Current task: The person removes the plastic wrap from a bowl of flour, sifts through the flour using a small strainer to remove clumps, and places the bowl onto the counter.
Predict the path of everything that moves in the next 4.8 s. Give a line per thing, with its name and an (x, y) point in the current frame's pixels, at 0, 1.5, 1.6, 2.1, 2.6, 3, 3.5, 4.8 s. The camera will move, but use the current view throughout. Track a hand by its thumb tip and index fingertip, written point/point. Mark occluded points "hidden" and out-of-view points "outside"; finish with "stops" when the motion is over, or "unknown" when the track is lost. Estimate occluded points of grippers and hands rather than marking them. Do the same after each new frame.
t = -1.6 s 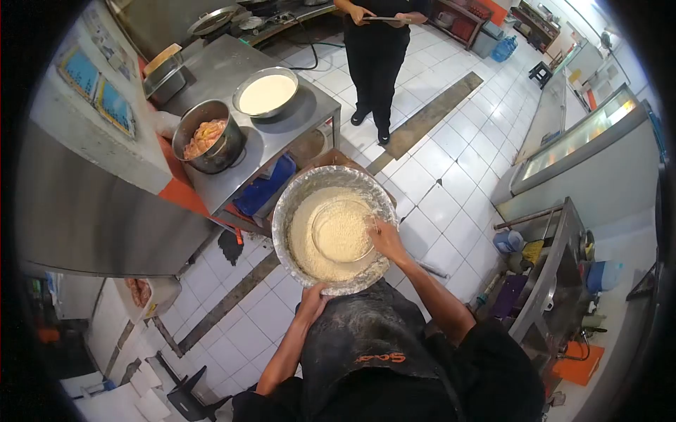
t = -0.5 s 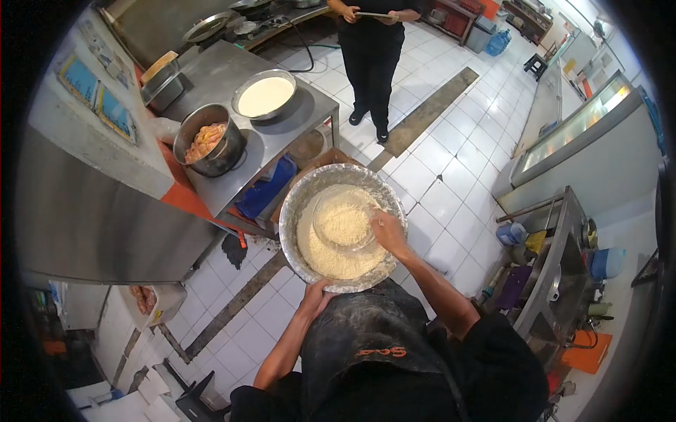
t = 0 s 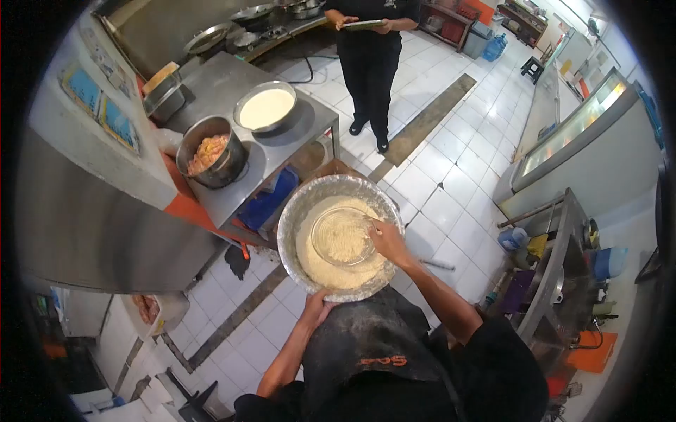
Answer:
large metal bowl of flour: (340, 238) (302, 253) (315, 231) (341, 224) (371, 237) (375, 238) (378, 237) (340, 226)
wire strainer with handle: (344, 235) (369, 179) (376, 177) (394, 153) (357, 224) (344, 247) (352, 242) (340, 220)
left hand: (331, 290)/(332, 279) (304, 303)/(306, 288) (313, 289)/(316, 277) (333, 278)/(335, 270) (355, 287)/(356, 277) (360, 287)/(361, 278) (363, 286)/(363, 277) (335, 290)/(333, 282)
right hand: (372, 227)/(371, 221) (386, 199)/(393, 180) (392, 191)/(398, 172) (419, 182)/(422, 155) (372, 230)/(363, 210) (369, 250)/(362, 232) (382, 237)/(378, 227) (369, 223)/(365, 214)

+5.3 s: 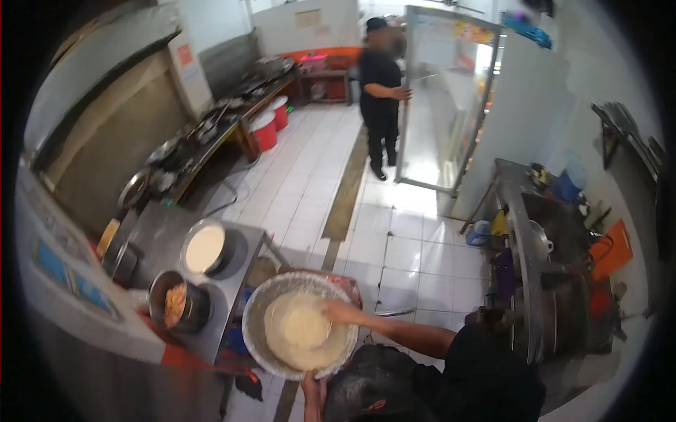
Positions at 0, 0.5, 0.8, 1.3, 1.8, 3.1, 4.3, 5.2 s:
large metal bowl of flour: (300, 325) (298, 328) (297, 326) (299, 329) (281, 353) (303, 332) (310, 322) (302, 326)
wire strainer with handle: (303, 323) (298, 320) (297, 315) (298, 320) (297, 283) (291, 320) (316, 312) (306, 312)
left hand: (321, 372)/(318, 364) (315, 369)/(315, 361) (315, 369)/(314, 362) (314, 372)/(309, 363) (311, 393)/(304, 385) (315, 377)/(314, 367) (324, 367)/(319, 358) (321, 369)/(321, 363)
right hand: (324, 314)/(317, 305) (319, 309)/(312, 302) (318, 311)/(312, 303) (315, 312)/(309, 304) (314, 297)/(313, 284) (310, 308)/(287, 309) (342, 311)/(333, 305) (332, 313)/(323, 301)

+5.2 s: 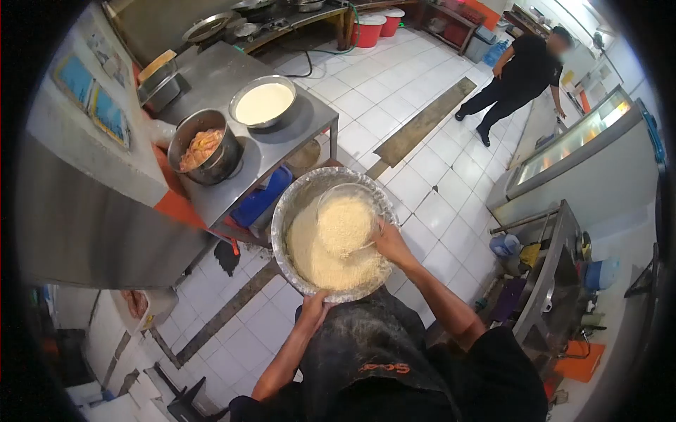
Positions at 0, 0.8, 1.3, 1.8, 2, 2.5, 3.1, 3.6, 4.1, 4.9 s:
large metal bowl of flour: (335, 234) (336, 246) (337, 239) (346, 236) (349, 236) (325, 239) (300, 248) (262, 267) (289, 249) (282, 264)
wire strainer with handle: (346, 220) (327, 244) (345, 218) (342, 230) (346, 218) (326, 237) (318, 229) (342, 205) (380, 192) (386, 172)
left hand: (329, 290)/(331, 282) (330, 294)/(327, 280) (327, 291)/(327, 278) (324, 287)/(323, 273) (325, 284)/(323, 270) (322, 291)/(323, 280) (304, 300)/(303, 289) (273, 321)/(277, 308) (290, 298)/(297, 286) (276, 312)/(282, 302)
right hand: (372, 237)/(369, 219) (356, 260)/(349, 245) (365, 239)/(361, 219) (364, 240)/(362, 229) (366, 239)/(364, 226) (358, 243)/(353, 225) (352, 237)/(352, 213) (368, 221)/(366, 201) (395, 218)/(405, 199) (393, 203)/(406, 183)

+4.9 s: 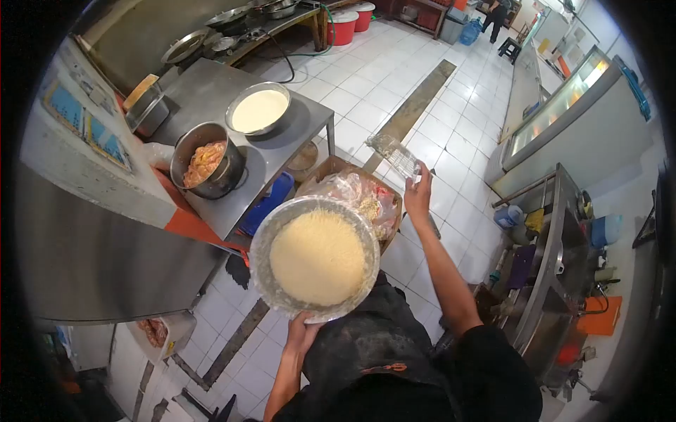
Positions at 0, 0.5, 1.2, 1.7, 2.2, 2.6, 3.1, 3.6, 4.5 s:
large metal bowl of flour: (315, 258) (294, 266) (427, 201) (427, 169) (359, 67) (325, 44) (259, 52) (216, 86) (216, 86)
wire strainer with handle: (395, 157) (387, 195) (485, 275) hidden hidden hidden hidden (341, 72) (296, 36)
left hand: (311, 310)/(314, 300) (298, 323)/(293, 310) (440, 245)/(431, 238) (452, 206)/(446, 200) (387, 84)/(380, 82) (354, 50)/(348, 49) (286, 45)/(282, 45) (298, 48)/(294, 55) (239, 63)/(245, 70)
right hand: (406, 185)/(416, 165) (397, 212)/(408, 199) (488, 284)/(485, 288) (496, 279)/(493, 284) (501, 202)/(500, 207) (482, 132)/(482, 136) (451, 98)/(452, 102) (357, 64)/(359, 68) (299, 39)/(297, 40)

